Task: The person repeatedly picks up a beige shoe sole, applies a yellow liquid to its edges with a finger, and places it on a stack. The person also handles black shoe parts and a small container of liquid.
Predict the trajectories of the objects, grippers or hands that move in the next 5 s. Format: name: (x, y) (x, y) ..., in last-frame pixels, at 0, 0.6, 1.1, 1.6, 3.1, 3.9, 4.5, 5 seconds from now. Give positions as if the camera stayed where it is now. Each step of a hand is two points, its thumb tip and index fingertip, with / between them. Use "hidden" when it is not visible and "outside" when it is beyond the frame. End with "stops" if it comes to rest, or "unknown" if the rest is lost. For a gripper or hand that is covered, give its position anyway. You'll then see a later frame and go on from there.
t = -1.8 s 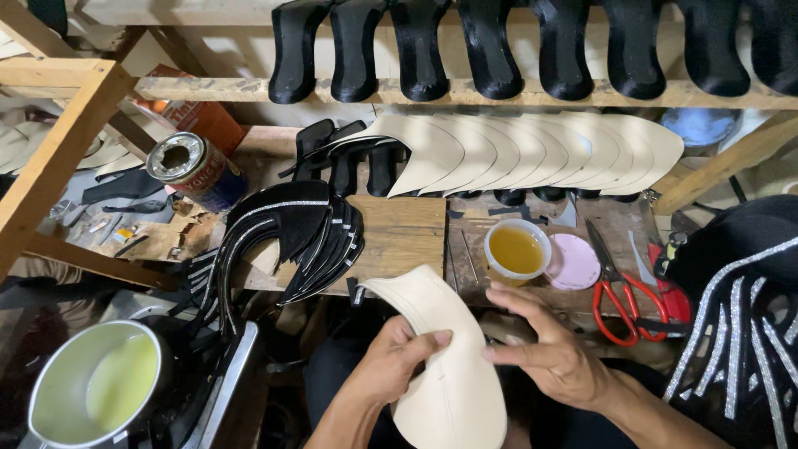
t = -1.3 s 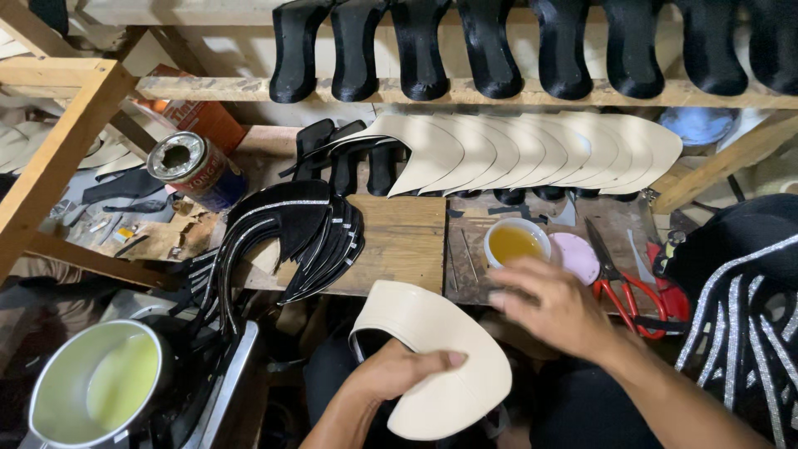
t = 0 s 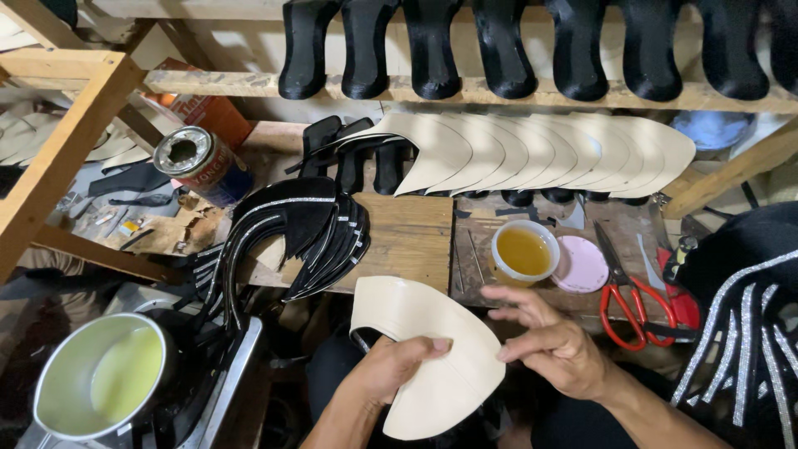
beige shoe upper piece: (446, 349) (445, 339) (447, 345) (423, 311) (405, 286) (447, 313) (374, 217) (400, 162)
left hand: (445, 346)/(461, 332) (433, 322)/(454, 317) (441, 339)/(460, 329) (444, 327)/(450, 314) (447, 312)/(466, 321) (477, 352)/(478, 354) (353, 232)/(361, 234) (373, 143)/(376, 149)
right hand: (512, 351)/(497, 354) (510, 357)/(486, 350) (512, 355)/(491, 353) (529, 288)/(536, 271) (501, 342)/(478, 330) (508, 320)/(515, 257) (516, 335)/(528, 276) (528, 378)/(530, 330)

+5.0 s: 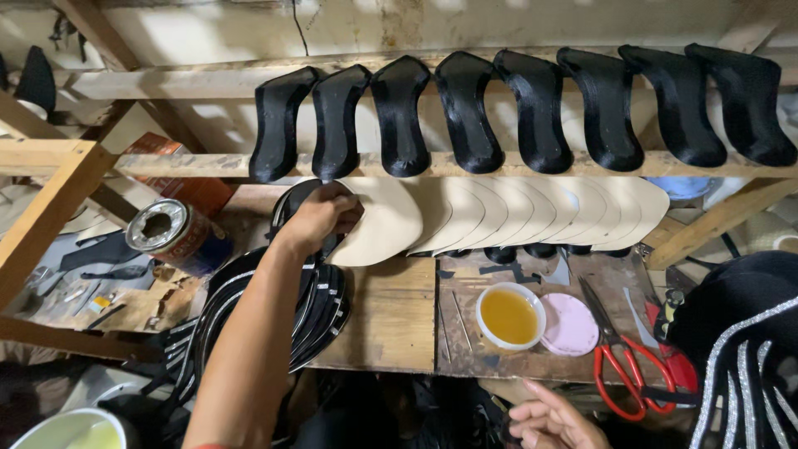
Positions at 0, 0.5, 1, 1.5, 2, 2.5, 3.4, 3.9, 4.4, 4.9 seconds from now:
beige and black shoe upper with strap: (243, 277) (243, 277) (243, 277) (257, 274) (246, 275) outside outside outside outside outside
left hand: (356, 200)/(359, 205) (369, 199)/(368, 206) (323, 265)/(311, 264) (294, 298)/(263, 277) (232, 277)/(232, 265) (405, 375)/(403, 337) (440, 378)/(444, 391) (451, 387)/(462, 392) (462, 400)/(471, 408) (442, 373)/(456, 375)
right hand: (527, 435)/(526, 381) (521, 425)/(509, 381) (513, 434)/(498, 392) (508, 438)/(502, 397) (507, 440)/(493, 398) (497, 395)/(515, 324) (491, 337)/(503, 292) (511, 390)/(497, 380) (502, 415)/(481, 411) (508, 430)/(487, 395)

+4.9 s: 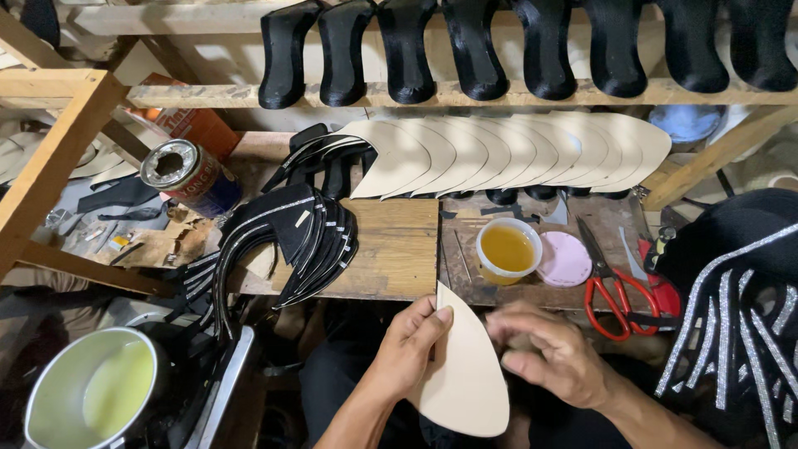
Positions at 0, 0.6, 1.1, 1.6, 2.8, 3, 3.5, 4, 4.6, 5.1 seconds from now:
beige and black shoe upper with strap: (464, 374) (458, 398) (457, 394) (451, 380) (464, 365) (448, 357) (442, 339) (422, 307) (426, 306) (418, 296)
left hand: (448, 312)/(461, 314) (459, 385)/(475, 366) (453, 377)/(468, 362) (439, 347)/(447, 335) (454, 384)/(472, 358) (441, 371)/(460, 347) (444, 347)/(458, 328) (434, 319)/(442, 309) (445, 323)/(457, 309) (437, 310)/(451, 297)
right hand: (509, 362)/(491, 331) (498, 361)/(476, 349) (500, 364)/(481, 360) (510, 368)/(492, 349) (507, 346)/(480, 340) (508, 350)/(494, 353) (507, 337)/(487, 329) (518, 296)/(505, 281) (507, 313)/(493, 295) (499, 352)/(483, 320)

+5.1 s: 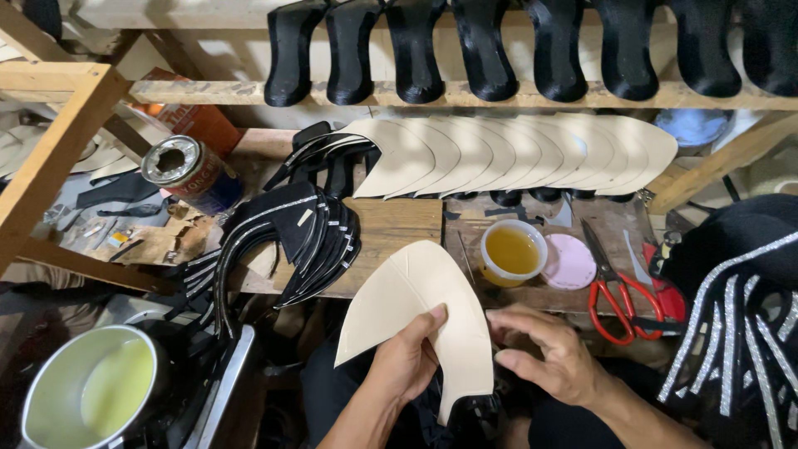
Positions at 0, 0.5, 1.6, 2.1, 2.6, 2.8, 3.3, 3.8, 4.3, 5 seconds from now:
beige and black shoe upper with strap: (421, 297) (417, 292) (420, 289) (422, 298) (443, 302) (419, 293) (403, 258) (392, 254) (366, 240) (339, 245)
left hand: (441, 311)/(454, 299) (452, 334)/(463, 328) (448, 324)/(463, 320) (460, 347)/(467, 344) (482, 416)/(480, 410) (481, 383)/(484, 385) (456, 307)/(460, 302) (474, 330)/(482, 317) (482, 318)/(491, 323) (461, 299)/(481, 300)
right hand: (502, 354)/(486, 322) (500, 340)/(476, 325) (501, 353)/(478, 350) (496, 343)/(498, 289) (482, 342)/(488, 269) (493, 309)/(497, 257) (515, 282)/(526, 270) (501, 353)/(497, 305) (519, 341)/(519, 297) (517, 349)/(511, 317)

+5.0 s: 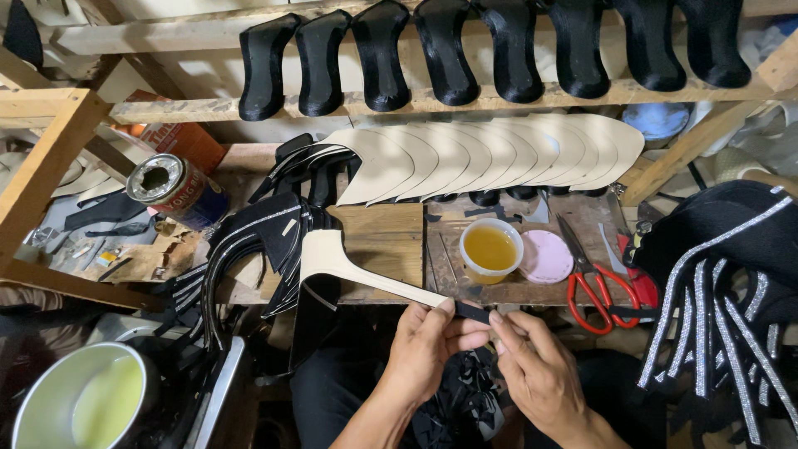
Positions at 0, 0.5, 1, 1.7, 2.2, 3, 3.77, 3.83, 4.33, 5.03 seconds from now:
beige shoe upper piece: (383, 165) (383, 165) (383, 165) (383, 165) (383, 165) (383, 165) (383, 165) (383, 165) (383, 165) (382, 182)
beige and black shoe upper with strap: (324, 254) (317, 260) (314, 258) (309, 261) (297, 268) (392, 283) (328, 229) (327, 230) (327, 246) (327, 246)
stack of beige shoe uppers: (501, 155) (501, 155) (501, 155) (501, 155) (501, 155) (501, 155) (501, 155) (501, 155) (501, 155) (498, 173)
left hand: (446, 300)/(466, 301) (437, 301)/(459, 306) (431, 302)/(453, 305) (427, 302)/(448, 304) (416, 300)/(440, 303) (461, 408)/(456, 376) (312, 260)/(319, 232) (306, 258)/(309, 239) (346, 217)/(339, 208) (379, 175)/(372, 180)
right hand: (503, 347)/(495, 315) (513, 346)/(503, 319) (515, 338)/(496, 312) (495, 345)/(479, 315) (501, 350)/(481, 329) (446, 314)/(464, 243) (484, 378)/(481, 328) (491, 381)/(489, 335) unknown

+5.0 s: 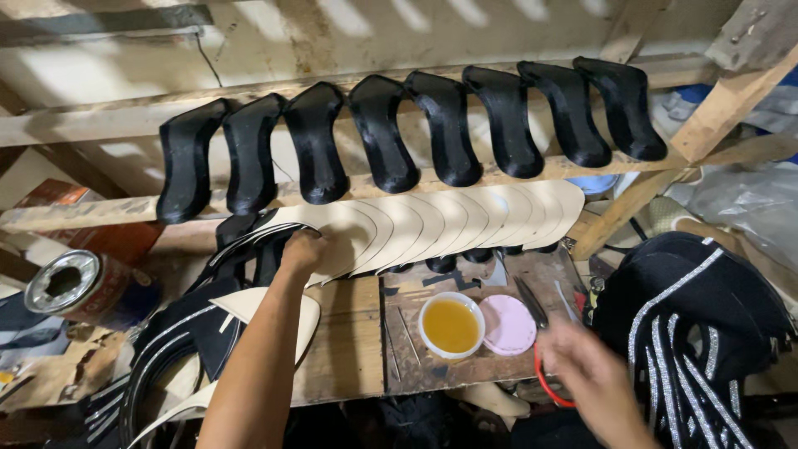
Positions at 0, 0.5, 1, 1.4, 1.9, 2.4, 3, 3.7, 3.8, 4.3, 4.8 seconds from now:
beige shoe upper piece: (334, 243) (369, 241) (392, 237) (402, 238) (393, 225) (411, 224) (287, 263) (177, 270) (151, 276) outside (231, 290)
stack of beige shoe uppers: (449, 227) (457, 230) (458, 229) (455, 227) (451, 220) (459, 220) (365, 254) (302, 247) (286, 246) outside (246, 296)
left hand: (333, 234)/(326, 238) (367, 231)/(367, 240) (384, 231)/(383, 229) (394, 226)/(397, 232) (407, 212)/(420, 220) (417, 223)/(422, 218) (312, 284)/(315, 263) (243, 308)/(235, 274) (224, 317)/(218, 280) (85, 337)/(67, 319) (247, 289)/(246, 285)
right hand: (552, 362)/(556, 330) (536, 221)/(583, 199) (542, 197)/(561, 191) (512, 212)/(510, 200) (488, 211)/(481, 196) (482, 229)/(468, 211) (396, 286)/(379, 264) (364, 283)/(351, 256) (361, 284)/(350, 257) (382, 291)/(377, 254) (407, 294)/(400, 257)

